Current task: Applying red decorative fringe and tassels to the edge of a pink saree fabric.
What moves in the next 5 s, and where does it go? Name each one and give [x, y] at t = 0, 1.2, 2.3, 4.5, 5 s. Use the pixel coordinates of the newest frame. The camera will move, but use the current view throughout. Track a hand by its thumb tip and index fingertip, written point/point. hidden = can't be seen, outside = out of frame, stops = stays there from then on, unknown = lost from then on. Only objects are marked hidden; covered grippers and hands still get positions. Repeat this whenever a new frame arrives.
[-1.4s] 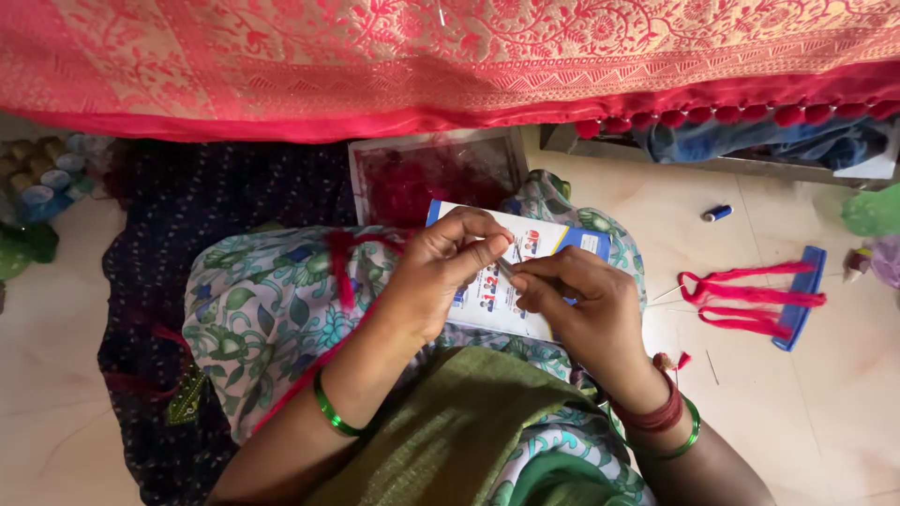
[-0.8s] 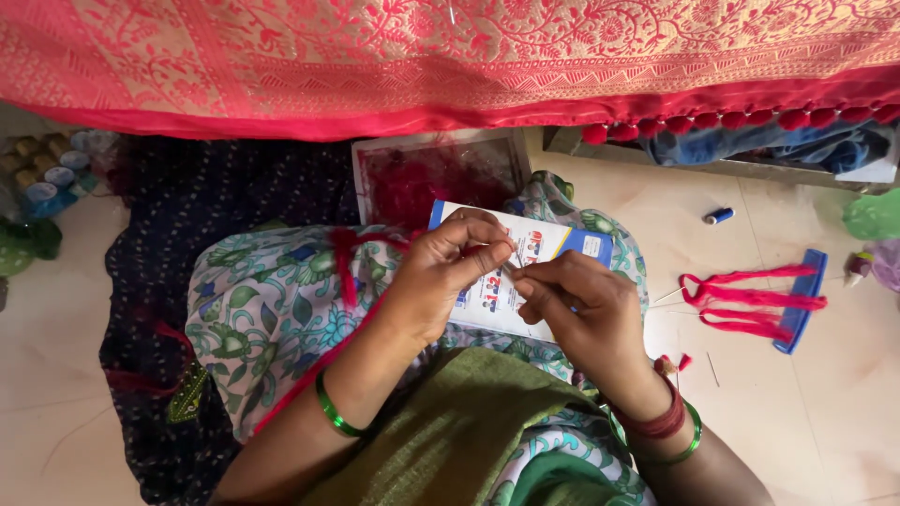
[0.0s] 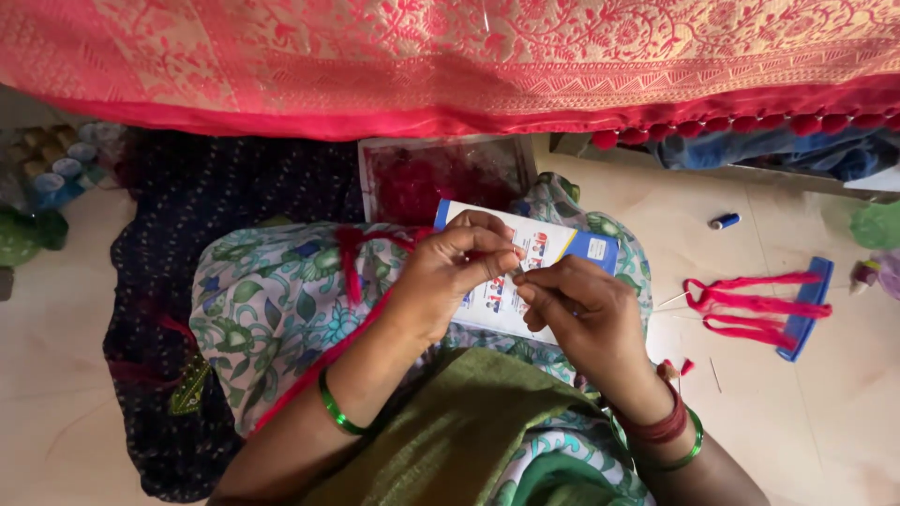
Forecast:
red thread bundle with needle and wispy tail: [517, 256] [520, 282] [536, 267] [668, 130] [764, 167]
left hand: [511, 263]/[508, 259] [527, 303]/[529, 294] [509, 300]/[510, 288] [568, 233]/[579, 203] [528, 256]/[524, 267]
right hand: [527, 293]/[523, 285] [555, 269]/[540, 272] [600, 255]/[580, 229] unknown

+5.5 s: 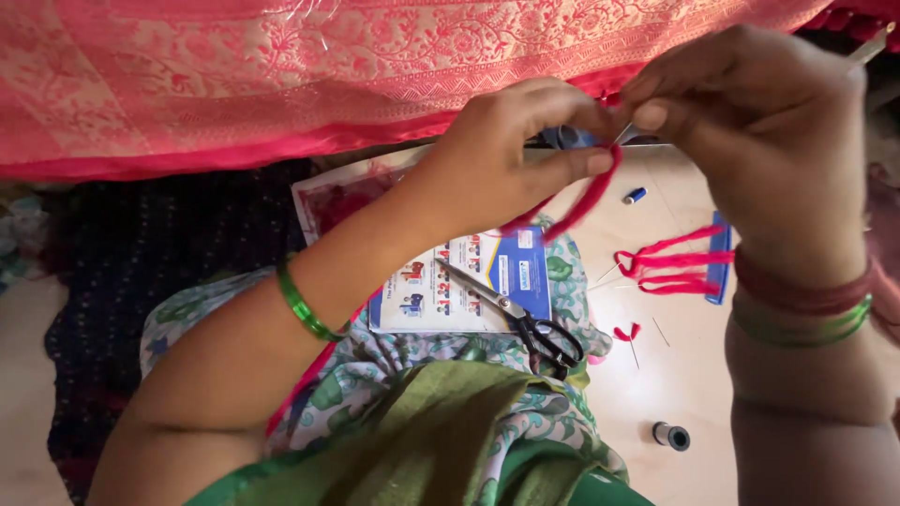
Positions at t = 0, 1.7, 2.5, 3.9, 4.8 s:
red thread bundle with needle and wispy tail: [579, 208] hidden [708, 310] stops
long red thread skein: [298, 391] [298, 391] [298, 391] [212, 384] [372, 299]
left hand: [603, 169]/[604, 137] [366, 233]/[366, 210] [147, 357]/[140, 339] [118, 425]/[105, 411] [426, 224]/[408, 180]
right hand: [645, 107]/[654, 94] [869, 281]/[856, 281] [365, 310]/[335, 308] [331, 342]/[307, 324] [524, 263]/[520, 246]

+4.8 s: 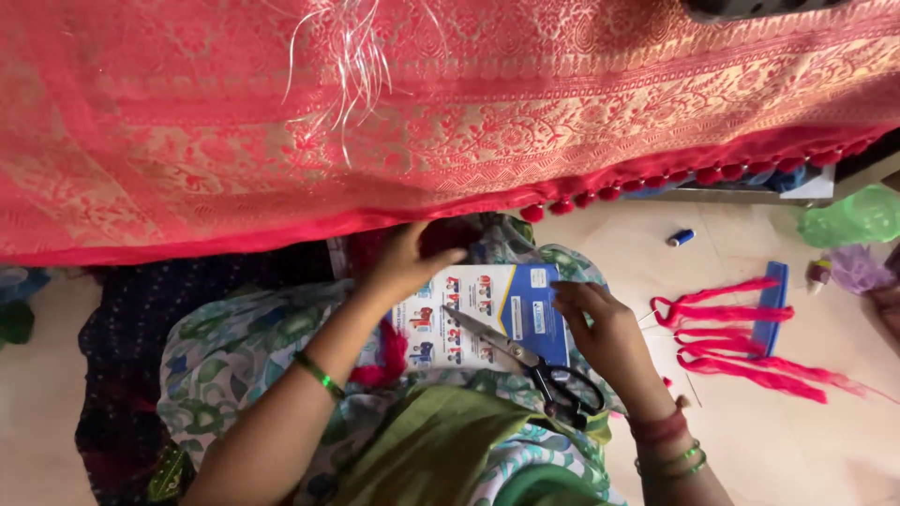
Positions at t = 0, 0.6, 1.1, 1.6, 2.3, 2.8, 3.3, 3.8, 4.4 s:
black-handled scissors: [529, 360] [529, 360] [556, 367] [670, 359] [679, 300] [696, 300] [657, 333] [546, 358] [540, 361]
pink saree with gold pattern: [436, 110] [460, 106] [455, 106] [452, 111] [470, 106] [471, 102] [458, 93] [473, 87] [481, 112]
left hand: [461, 255]/[446, 208] [537, 190]/[558, 185] [520, 158]/[548, 158] [559, 206]/[563, 208] [582, 224]/[573, 217] [581, 215]/[576, 205] [554, 150]/[569, 143] [551, 168]/[559, 168] [461, 217]/[456, 158]
right hand: [560, 306]/[557, 288] [599, 365]/[601, 353] [589, 424]/[575, 390] [679, 416]/[689, 392] [704, 386]/[723, 353] [718, 382]/[735, 334] [690, 398]/[700, 367] [576, 403]/[580, 364] [609, 354]/[615, 325]

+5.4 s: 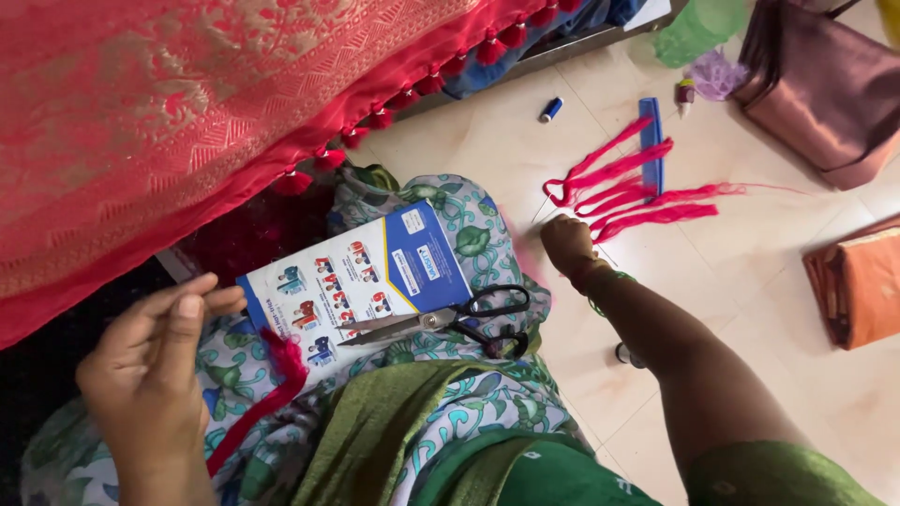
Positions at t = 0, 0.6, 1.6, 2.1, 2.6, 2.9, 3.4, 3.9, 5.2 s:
red thread bundle with needle: [615, 198] [547, 230] [423, 219] [405, 287] [449, 256] [380, 256] [359, 264] hidden [280, 288]
pink saree with gold pattern: [204, 105] [204, 105] [204, 105] [204, 105] [189, 106] [188, 119] [177, 138] [165, 129] [153, 134]
left hand: [190, 297]/[199, 280] [236, 315]/[253, 305] [336, 295]/[331, 270] [401, 317]/[390, 326] [292, 217]/[313, 205] [301, 240]/[332, 236] [299, 276]/[301, 251] [290, 245]/[335, 243] [274, 248]/[311, 252]
right hand: [563, 258]/[561, 242] [570, 180]/[577, 186] [489, 124]/[474, 125] [482, 171]/[477, 169] [413, 237]/[405, 233] [386, 219]/[385, 224] [369, 235]/[365, 240] [347, 255]/[315, 226] [339, 178]/[349, 174]

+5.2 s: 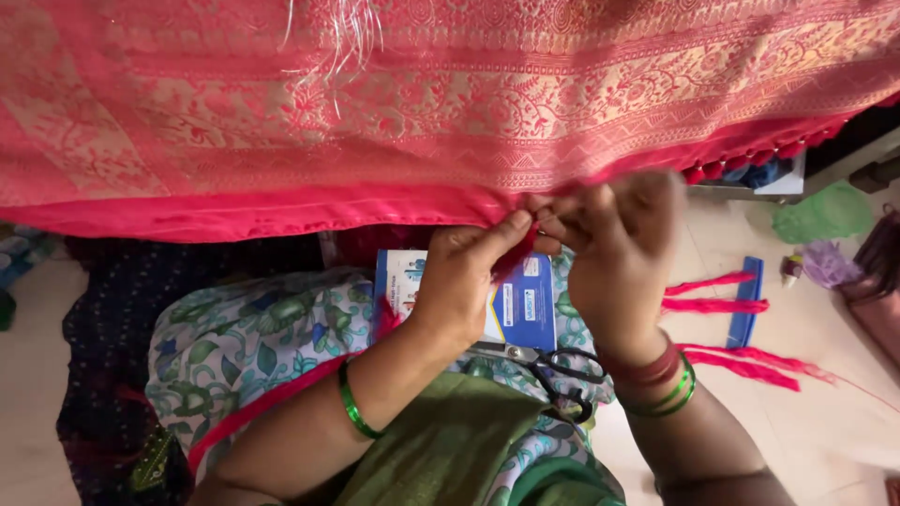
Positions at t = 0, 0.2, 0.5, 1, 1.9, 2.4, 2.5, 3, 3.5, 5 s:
red thread bundle with needle: [515, 250] [515, 255] [527, 268] [591, 187] [584, 308] [515, 254] [513, 248] [517, 252] [517, 237] [484, 232]
pink saree with gold pattern: [436, 110] [435, 117] [442, 114] [408, 109] [439, 139] [430, 122] [422, 118] [430, 176] [436, 176] [392, 93]
left hand: [519, 220]/[541, 235] [518, 222]/[540, 236] [518, 227]/[534, 248] [510, 206]/[535, 216] [512, 258]/[525, 235] [510, 250]/[528, 262] [508, 246]/[525, 258] [534, 223]/[523, 234] [519, 209]/[516, 171] [504, 207]/[505, 209]
right hand: [603, 189]/[615, 189] [600, 174]/[597, 175] [610, 171]/[599, 174] [807, 79]/[796, 89] [771, 347]/[724, 341] [573, 243]/[538, 240] [558, 222]/[525, 238] [534, 241]/[526, 247] [600, 347]/[605, 330] [569, 260]/[528, 241]

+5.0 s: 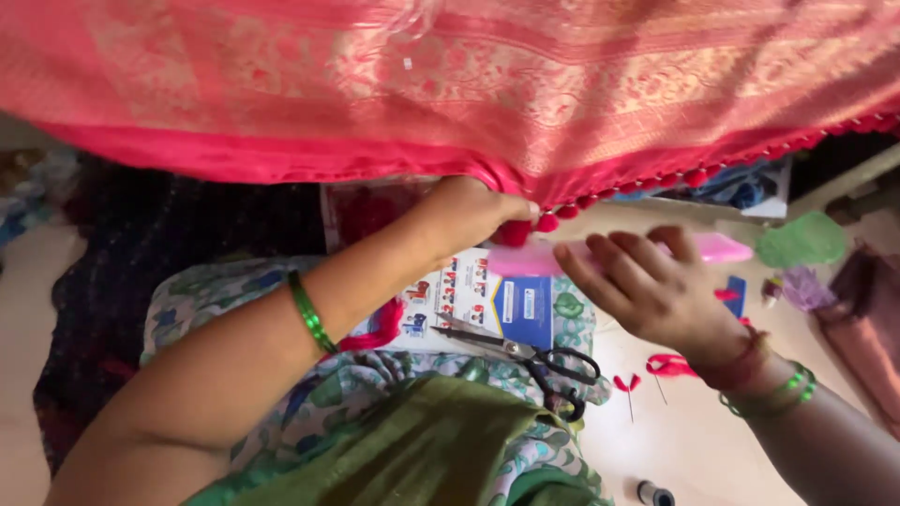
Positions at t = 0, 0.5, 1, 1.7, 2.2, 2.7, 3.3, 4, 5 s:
red thread bundle with needle: [515, 232] [517, 246] [507, 248] [533, 246] [538, 237] [539, 240] [553, 252] [530, 268] [539, 244]
pink plastic comb: [613, 254] [617, 265] [598, 298] [544, 270] [515, 271] [534, 275] [546, 282] [516, 287] [530, 270]
pink saree with gold pattern: [443, 87] [447, 92] [443, 111] [467, 99] [480, 61] [475, 71] [503, 86] [465, 107] [384, 66]
left hand: [538, 208]/[537, 211] [534, 202]/[530, 216] [531, 205]/[523, 213] [531, 253]/[538, 254] [545, 214]/[544, 208] [540, 233]/[530, 216] [558, 255]/[554, 248] [541, 240]/[543, 244] [544, 241]/[549, 236]
right hand: [601, 263]/[565, 242] [585, 271]/[555, 262] [568, 311]/[559, 313] [580, 215]/[557, 193] [538, 243]/[528, 233] [541, 245]/[530, 249] [566, 238]/[558, 247] [540, 267]/[533, 269] [548, 93]/[547, 110]

